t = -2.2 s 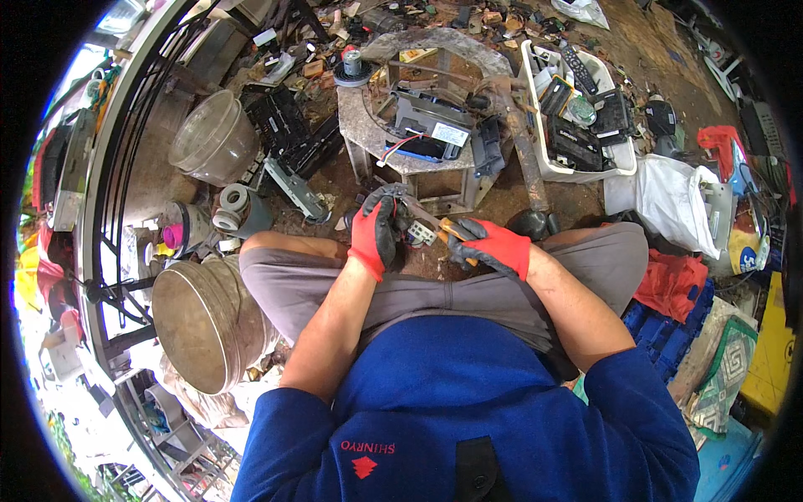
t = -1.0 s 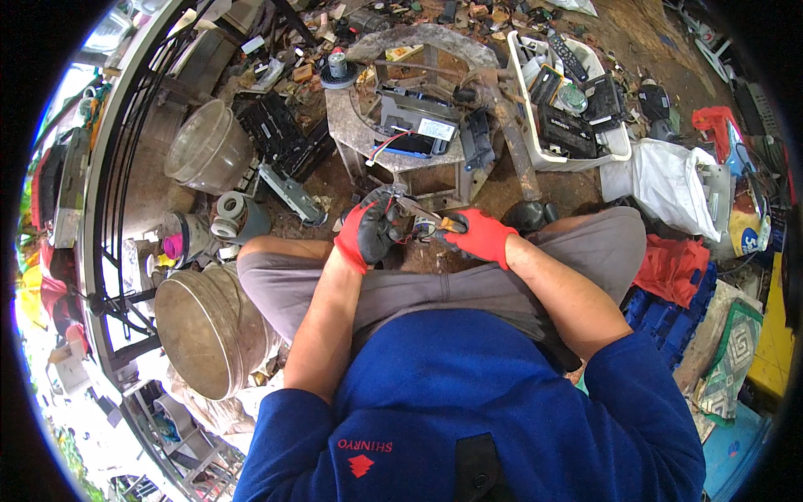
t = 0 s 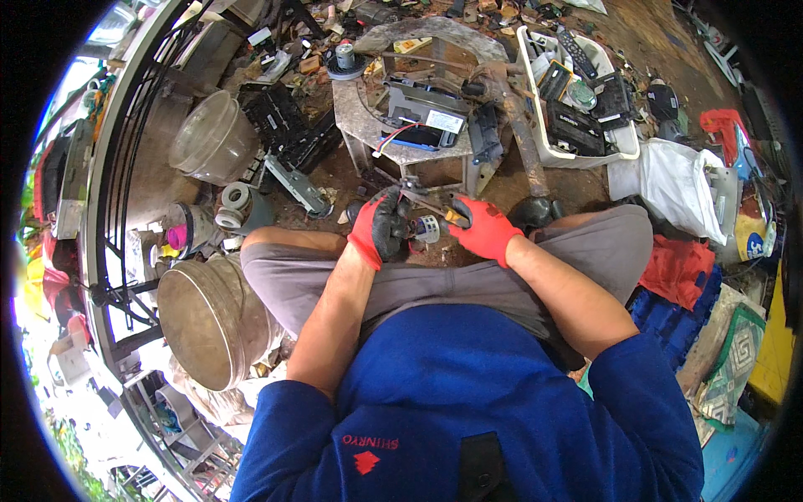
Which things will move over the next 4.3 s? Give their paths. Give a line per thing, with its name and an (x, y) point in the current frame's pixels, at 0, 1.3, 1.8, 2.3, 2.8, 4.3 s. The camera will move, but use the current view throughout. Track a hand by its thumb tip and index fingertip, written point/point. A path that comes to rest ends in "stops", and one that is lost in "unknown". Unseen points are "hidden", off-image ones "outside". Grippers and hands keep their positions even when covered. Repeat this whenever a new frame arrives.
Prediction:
yellow-handled pliers: (442, 211) (434, 214) (423, 208) (435, 193) (456, 184) (508, 95)
white motor with wires and small black box: (425, 228) hidden (437, 246) (433, 241) stops
left hand: (402, 192)/(414, 190) (378, 188)/(390, 182) (385, 190)/(407, 196) (400, 189)/(417, 192) (394, 197)/(412, 196) (397, 199)/(413, 203)
right hand: (448, 226)/(452, 199) (441, 233)/(448, 220) (423, 229)/(428, 212) (431, 209)/(433, 197) (455, 210)/(459, 181) (471, 138)/(471, 104)

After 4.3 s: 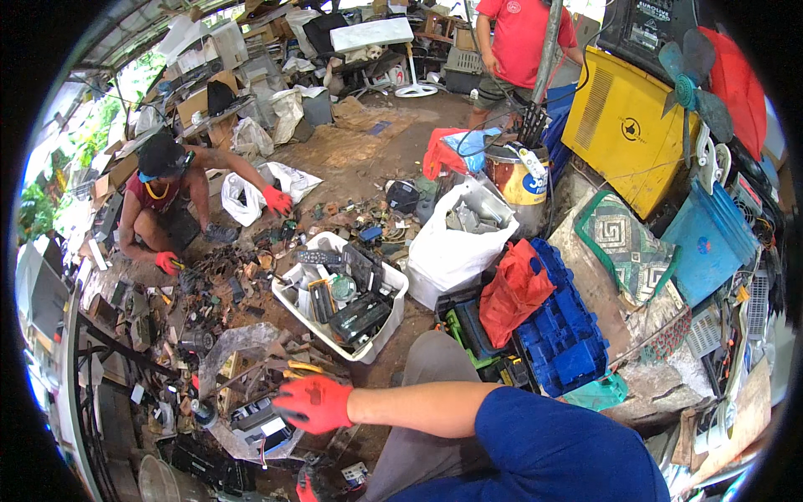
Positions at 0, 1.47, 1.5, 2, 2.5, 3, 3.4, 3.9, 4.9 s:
white motor with wires and small black box: (355, 474) (348, 480) (347, 482) (344, 479) (350, 487) (349, 488) (346, 485) (340, 487) (327, 490)
left hand: (312, 471)/(323, 464) (304, 470)/(322, 467) (305, 470)/(323, 468) (308, 469)/(324, 465) (316, 459)/(330, 456) (309, 464)/(322, 460) (276, 478)/(297, 466) (214, 490)/(234, 465) (304, 496)/(320, 487)
right hand: (294, 419)/(276, 400) (308, 399)/(286, 380) (308, 400)/(286, 380) (299, 377)/(278, 379) (311, 436)/(302, 437) (265, 473)/(256, 470) (359, 475)/(335, 458) (344, 486)/(322, 481) (311, 445)/(292, 446)

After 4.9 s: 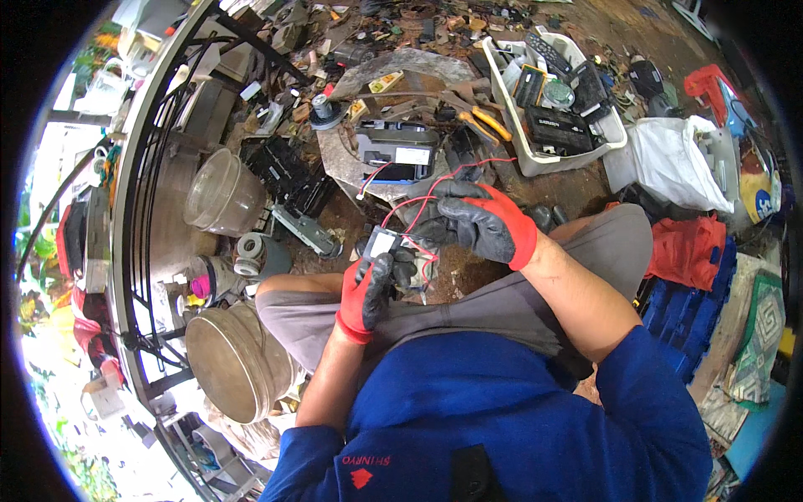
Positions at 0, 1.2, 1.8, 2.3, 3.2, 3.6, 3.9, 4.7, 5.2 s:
white motor with wires and small black box: (417, 267) (416, 274) (423, 253) (424, 265) (438, 251) (437, 248) (433, 245) (431, 238) (430, 239)
left hand: (381, 257)/(404, 258) (370, 255)/(392, 265) (305, 237)/(332, 202) (293, 234)/(314, 192) (391, 267)/(361, 216) (382, 257)/(357, 227) (381, 248)/(353, 219) (377, 247)/(346, 211) (377, 252)/(346, 215)
right hand: (451, 204)/(427, 190) (467, 174)/(448, 181) (437, 281)/(406, 208) (446, 242)/(394, 236) (455, 212)/(415, 212) (452, 206)/(417, 211) (450, 199)/(415, 209) (455, 189)/(412, 207) (454, 188)/(412, 204)

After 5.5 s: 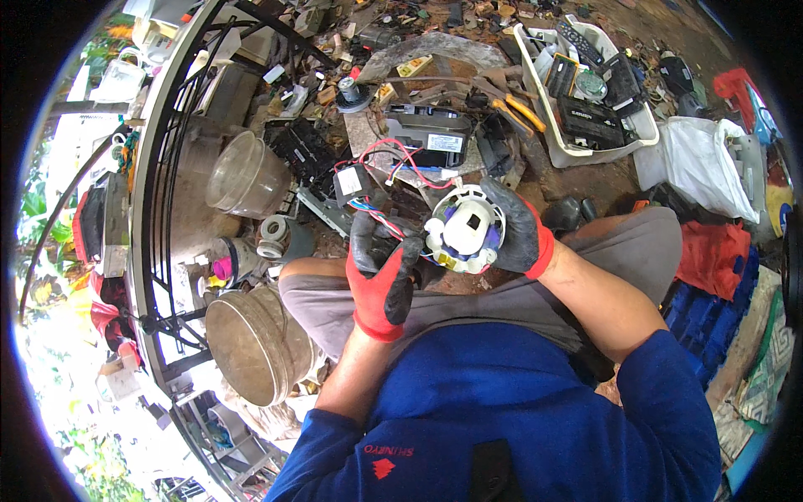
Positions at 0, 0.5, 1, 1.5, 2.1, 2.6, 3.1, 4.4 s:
white motor with wires and small black box: (464, 230) (467, 232) (469, 235) (473, 234) (474, 231) (474, 230) (465, 235) (453, 264)
left hand: (409, 240)/(376, 201) (390, 237)/(381, 200) (378, 230)/(384, 213) (373, 229)/(382, 211) (390, 225)/(394, 208) (394, 229)/(394, 202) (368, 221)/(384, 204) (421, 264)/(429, 260)
right hand: (487, 183)/(448, 195) (487, 182)/(446, 199) (484, 188)/(445, 198) (491, 184)/(451, 200) (487, 226)/(460, 188) (500, 181)/(458, 185) (483, 191)/(441, 198) (475, 195)/(458, 192)

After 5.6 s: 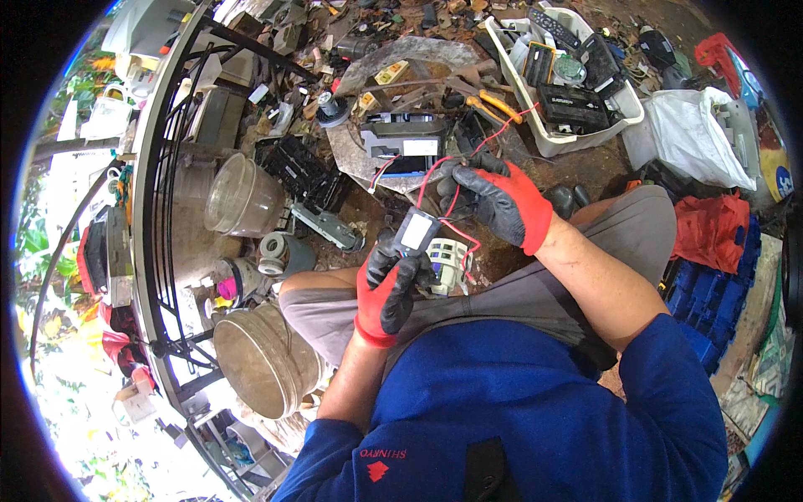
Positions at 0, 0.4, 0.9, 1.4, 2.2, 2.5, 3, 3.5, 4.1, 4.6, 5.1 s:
white motor with wires and small black box: (447, 265) (443, 266) (476, 267) (477, 265) stops
left hand: (407, 260)/(413, 251) (404, 253)/(409, 245) (449, 274)/(445, 253) (445, 276)/(437, 249) (437, 268)/(435, 250) (444, 267)/(441, 246) (439, 268)/(441, 251) (438, 270)/(438, 255) (442, 268)/(438, 256) (446, 260)/(448, 254) (439, 262)/(437, 255)
right hand: (463, 172)/(446, 168) (472, 171)/(450, 169) (451, 186)/(435, 180) (440, 183)/(421, 189) (459, 162)/(436, 184) (459, 161)/(437, 184) (460, 164)/(438, 185) (461, 179)/(437, 190) (462, 168)/(437, 187) (461, 162)/(436, 186) (458, 174)/(436, 184)

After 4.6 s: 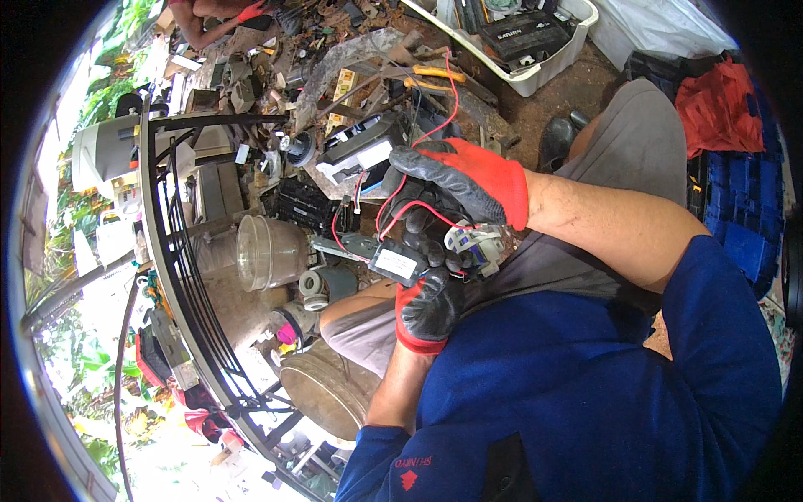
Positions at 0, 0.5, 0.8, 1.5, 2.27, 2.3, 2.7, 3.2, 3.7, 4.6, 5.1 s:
left hand: (435, 258)/(437, 250) (435, 259)/(431, 253) (434, 264)/(427, 245) (434, 261)/(435, 255) (435, 268)/(436, 259) (435, 270)/(436, 260) (435, 267)/(428, 251) (436, 266)/(430, 252) (430, 265)/(426, 249) (433, 269)/(430, 255) (410, 285)/(426, 247)
right hand: (402, 159)/(393, 192) (403, 174)/(392, 190) (402, 155)/(390, 183) (403, 152)/(390, 182) (404, 147)/(389, 169) (405, 147)/(389, 169) (413, 130)/(394, 151) (417, 114)/(395, 137) (416, 111)/(386, 137) (418, 107)/(394, 141) (428, 108)/(414, 145)

